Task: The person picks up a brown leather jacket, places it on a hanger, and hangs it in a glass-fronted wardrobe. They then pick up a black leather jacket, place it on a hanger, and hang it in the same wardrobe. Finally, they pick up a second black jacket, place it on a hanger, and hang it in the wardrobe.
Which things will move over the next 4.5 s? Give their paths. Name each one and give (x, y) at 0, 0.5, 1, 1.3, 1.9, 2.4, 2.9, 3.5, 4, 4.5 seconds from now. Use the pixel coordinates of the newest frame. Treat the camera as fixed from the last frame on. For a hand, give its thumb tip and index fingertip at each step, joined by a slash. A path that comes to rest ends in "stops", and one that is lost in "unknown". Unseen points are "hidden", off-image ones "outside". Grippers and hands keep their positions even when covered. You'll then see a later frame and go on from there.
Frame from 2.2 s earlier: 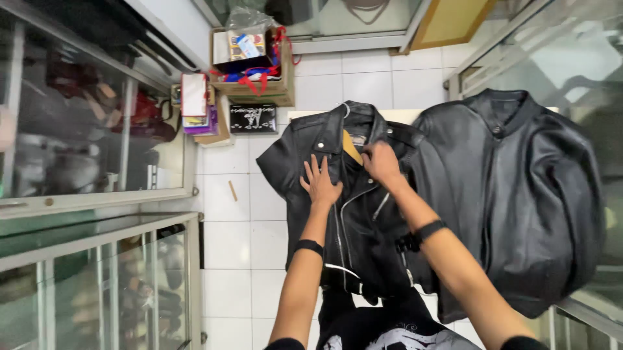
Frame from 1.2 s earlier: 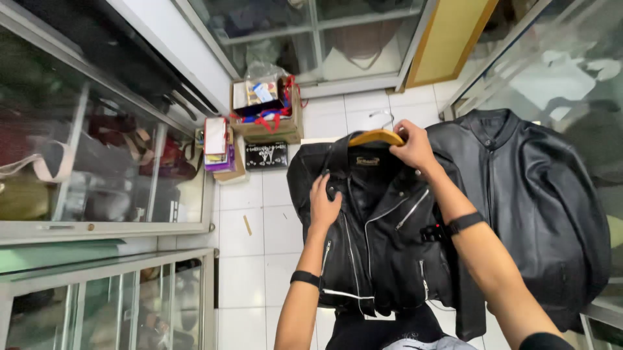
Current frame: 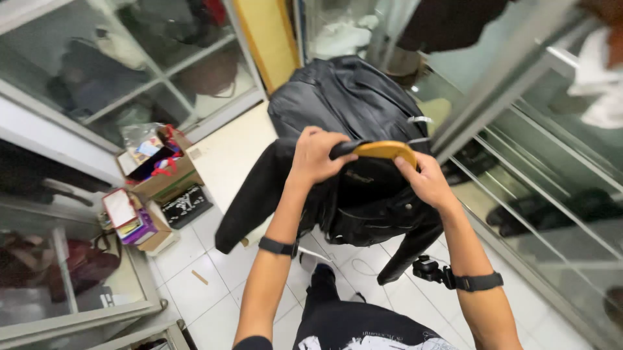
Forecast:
black leather biker jacket: (360, 194) (468, 241) (488, 265) (474, 256) (465, 177) (437, 90) (445, 58) (462, 53) (450, 66) (429, 113)
wooden hanger: (387, 150) (536, 198) (532, 207) (525, 187) (517, 58) outside outside outside outside outside
left hand: (356, 157)/(347, 142) (474, 197)/(478, 172) (504, 255)/(510, 230) (493, 250)/(489, 207) (457, 148)/(450, 128) (434, 9)/outside outside outside (486, 3)/outside (461, 56)/(471, 29)
right hand: (395, 162)/(394, 161) (543, 213)/(534, 222) (523, 220)/(525, 223) (510, 195)/(514, 199) (491, 70)/(515, 78) outside outside outside outside/(486, 1) (474, 48)/(470, 46)

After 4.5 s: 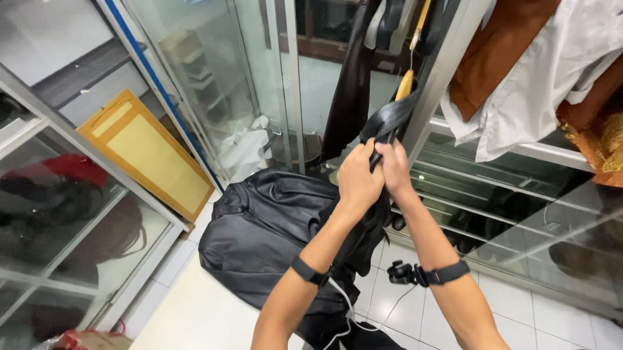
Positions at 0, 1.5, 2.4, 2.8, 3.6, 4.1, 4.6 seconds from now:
black leather biker jacket: (373, 214) (392, 181) (395, 59) (391, 57) (389, 64) (289, 179) (289, 179)
wooden hanger: (405, 86) (430, 52) outside outside outside hidden hidden
left hand: (378, 162)/(374, 137) (402, 127)/(396, 106) (398, 17)/outside (396, 12)/outside (396, 41)/(391, 20) (363, 108)/(362, 95) (290, 221)/(281, 211)
right hand: (380, 144)/(375, 142) (403, 110)/(396, 114) (395, 2)/(395, 3) outside (408, 7)/(422, 1) (365, 101)/(380, 82) (301, 213)/(301, 201)

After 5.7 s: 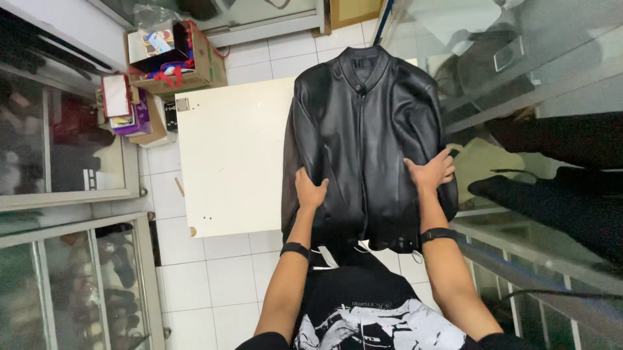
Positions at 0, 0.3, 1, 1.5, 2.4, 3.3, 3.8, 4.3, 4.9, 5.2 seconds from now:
black band-collar leather jacket: (365, 151) (359, 148) (347, 162) (280, 176) (291, 133) (274, 146) stops
left hand: (326, 179)/(305, 165) (326, 181)/(303, 169) (318, 198)/(308, 181) (258, 197)/(244, 173) (277, 172)/(261, 153) outside outside outside outside outside
right hand: (405, 162)/(454, 145) (405, 164)/(429, 157) (376, 181)/(390, 148) (327, 180)/(335, 142) (332, 165)/(341, 146) outside outside outside outside outside

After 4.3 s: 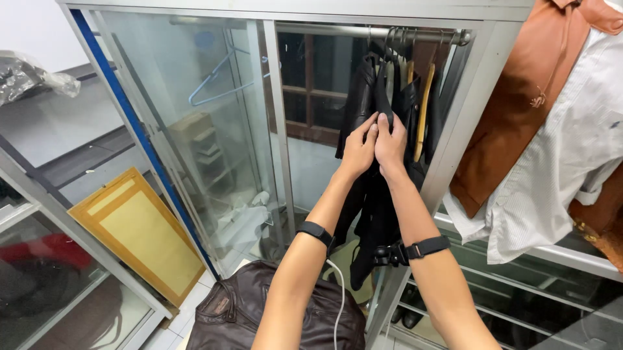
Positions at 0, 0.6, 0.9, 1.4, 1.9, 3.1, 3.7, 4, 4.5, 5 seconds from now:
black plastic hanger: (382, 83) (371, 78) (349, 87) (261, 207) (195, 320) outside outside outside outside outside
left hand: (375, 125)/(377, 112) (368, 130)/(367, 112) (354, 163)/(345, 139) (277, 279)/(266, 259) outside outside outside outside outside outside
right hand: (383, 113)/(378, 110) (374, 129)/(380, 112) (346, 181)/(358, 162) (278, 301)/(281, 276) outside outside outside outside outside outside

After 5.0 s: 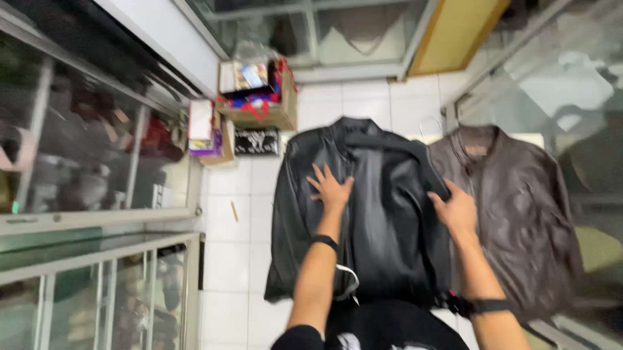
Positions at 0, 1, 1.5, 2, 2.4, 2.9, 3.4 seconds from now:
black band-collar leather jacket: (358, 209) (347, 204) (340, 191) (335, 200) (333, 205) (328, 212) (325, 207)
black plastic hanger: (414, 148) (345, 146) (337, 138) (327, 153) (319, 156) (313, 159) (321, 140)
left hand: (352, 181)/(326, 164) (318, 179)/(303, 150) (341, 174)/(327, 156) (347, 180)/(343, 185) (340, 186)/(334, 190) (335, 185)/(328, 188) (355, 159)/(342, 167)
right hand: (428, 189)/(446, 176) (372, 185)/(375, 165) (378, 163)/(374, 158) (354, 184)/(349, 179) (350, 197)/(334, 166) (361, 184)/(363, 182) (372, 194)/(379, 193)

